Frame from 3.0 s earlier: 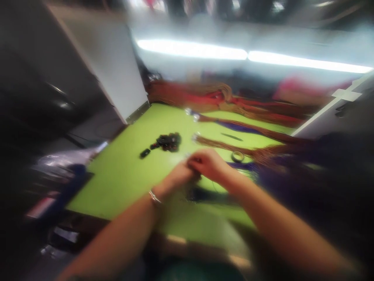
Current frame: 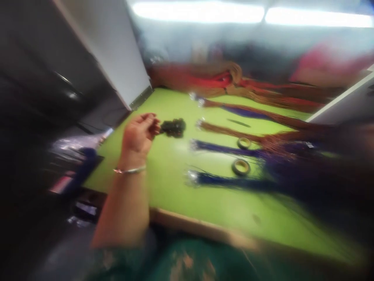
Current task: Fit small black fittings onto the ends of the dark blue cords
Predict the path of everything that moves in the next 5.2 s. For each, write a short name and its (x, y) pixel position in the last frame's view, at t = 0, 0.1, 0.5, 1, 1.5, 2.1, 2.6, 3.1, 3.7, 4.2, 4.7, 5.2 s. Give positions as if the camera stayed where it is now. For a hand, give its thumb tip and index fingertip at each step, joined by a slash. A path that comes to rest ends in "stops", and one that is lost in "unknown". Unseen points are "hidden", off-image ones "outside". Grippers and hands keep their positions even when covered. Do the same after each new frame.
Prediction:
small black fitting: (155, 123) (130, 121) hidden hidden hidden hidden hidden hidden hidden hidden hidden hidden
small black fitting: (150, 139) (150, 139) (150, 136) (152, 130) (200, 147) (210, 152) (209, 154) (210, 155) (205, 162) (205, 161) (209, 166) (208, 154)
dark blue cord: hidden hidden hidden hidden (209, 153) (214, 154) (212, 155) (212, 156) (210, 171) (212, 172) (216, 175) hidden
left hand: (155, 119)/(157, 118) (133, 117)/(135, 117) (155, 138)/(151, 136) (161, 133)/(160, 130) (203, 147)/(203, 140) (208, 154)/(211, 147) (209, 154)/(211, 150) (210, 156)/(211, 151) (207, 170)/(209, 167) (207, 170)/(212, 166) (210, 173)/(214, 169) (211, 161)/(216, 155)

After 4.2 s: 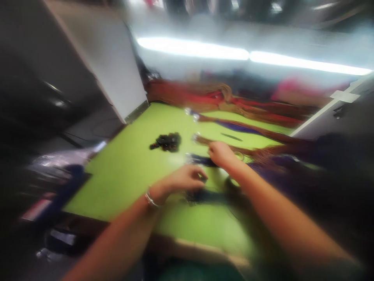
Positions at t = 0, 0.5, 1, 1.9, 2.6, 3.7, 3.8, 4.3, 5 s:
small black fitting: (201, 176) (205, 181) (204, 169) (205, 168) (206, 168) (202, 164) stops
dark blue cord: hidden (203, 154) (200, 150) (209, 168) (211, 168) (211, 168) (211, 168) (211, 169) hidden
thin brown cord: hidden hidden hidden hidden hidden hidden hidden (214, 147) (212, 162)
left hand: (203, 186)/(208, 181) (206, 189)/(210, 184) (207, 177)/(211, 170) (205, 172)/(207, 163) (207, 172)/(207, 164) (206, 166)/(205, 161) stops
right hand: (208, 152)/(208, 154) (204, 152)/(202, 155) (203, 150)/(200, 154) (212, 171)/(213, 177) (214, 171)/(212, 175) (223, 145)/(223, 146) (225, 143)/(224, 144) (217, 150)/(215, 153) (215, 164)/(211, 167)

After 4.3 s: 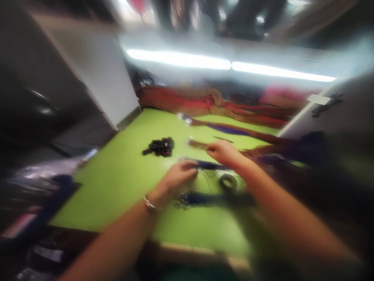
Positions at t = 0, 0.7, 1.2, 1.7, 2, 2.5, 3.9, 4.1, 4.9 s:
small black fitting: (195, 169) (197, 168) (198, 169) (198, 170) (199, 171) (202, 173) (195, 167) (177, 158) hidden
thin brown cord: (206, 150) (204, 165) (203, 167) (203, 169) (204, 170) (205, 172) (204, 167) (185, 159) hidden
left hand: (198, 171)/(198, 165) (198, 170)/(199, 163) (199, 171)/(200, 164) (198, 172)/(199, 166) (199, 175)/(200, 167) (202, 177)/(203, 170) (194, 169)/(197, 167) (177, 154)/(178, 152) (166, 158)/(172, 157)
right hand: (209, 153)/(207, 156) (207, 167)/(204, 170) (206, 169)/(202, 172) (208, 171)/(204, 174) (208, 172)/(205, 176) (207, 174)/(206, 178) unknown

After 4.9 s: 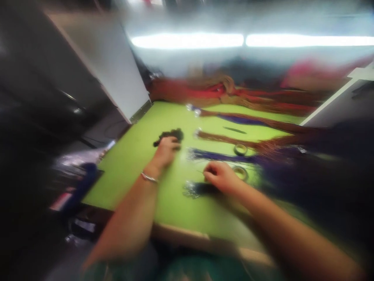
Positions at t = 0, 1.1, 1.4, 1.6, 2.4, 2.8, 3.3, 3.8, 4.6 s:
small black fitting: hidden (195, 157) (203, 160) (205, 161) (206, 162) (206, 165) (200, 180) (199, 178) (202, 160)
dark blue cord: (204, 174) (212, 163) (212, 162) (211, 163) (210, 162) (209, 165) (207, 189) (206, 186) hidden
left hand: (176, 149)/(182, 148) (198, 161)/(200, 150) (203, 166)/(206, 154) (204, 167)/(207, 156) (205, 166)/(206, 156) (205, 171)/(206, 163) (197, 187)/(206, 184) (197, 185)/(205, 180) (203, 163)/(206, 156)
right hand: (209, 175)/(206, 178) (214, 164)/(214, 170) (215, 164)/(215, 170) (214, 164)/(215, 171) (213, 164)/(212, 168) (211, 168)/(210, 172) (211, 157)/(210, 159) (219, 152)/(219, 157) (214, 158)/(212, 162)

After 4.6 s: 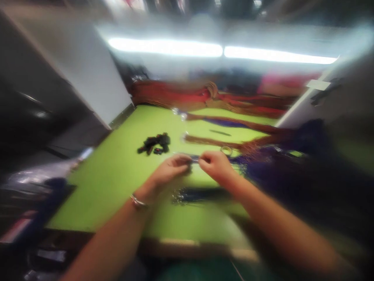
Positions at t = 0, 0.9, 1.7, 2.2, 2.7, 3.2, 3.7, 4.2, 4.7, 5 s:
dark blue cord: (198, 161) (198, 167) (199, 164) (198, 164) (199, 165) (204, 165) (199, 165) (202, 165) hidden hidden
thin brown cord: hidden hidden hidden hidden hidden hidden (202, 140) (208, 126) (201, 158) (200, 160)
right hand: (201, 161)/(199, 166) (201, 168)/(201, 175) (200, 163)/(201, 168) (200, 163)/(201, 168) (199, 165)/(200, 169) (202, 155)/(204, 159) (204, 139)/(204, 140) (209, 128)/(207, 129) (203, 159)/(201, 162) (204, 162)/(202, 165)

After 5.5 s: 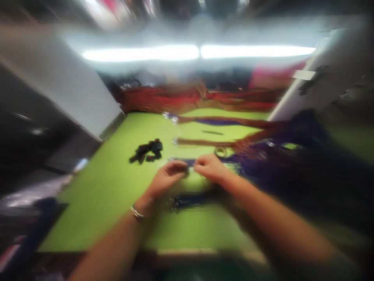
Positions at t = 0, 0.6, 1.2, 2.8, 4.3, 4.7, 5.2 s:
small black fitting: (187, 169) (188, 170) (188, 169) (153, 157) hidden hidden hidden
small black fitting: hidden hidden hidden hidden (155, 161) (179, 170) (184, 174)
thin brown cord: (193, 166) (193, 166) (192, 166) (160, 157) hidden hidden hidden
dark blue cord: hidden hidden hidden hidden (182, 191) (189, 174) (192, 173)
left hand: (186, 174)/(186, 166) (187, 174)/(187, 167) (188, 172)/(188, 165) (152, 154)/(152, 151) (156, 158)/(160, 155) (177, 169)/(183, 163) (184, 172)/(188, 168)
right hand: (198, 168)/(197, 173) (197, 169)/(196, 173) (196, 168)/(194, 172) (241, 159)/(233, 159) (189, 191)/(184, 192) (192, 175)/(192, 179) (193, 176)/(194, 180)

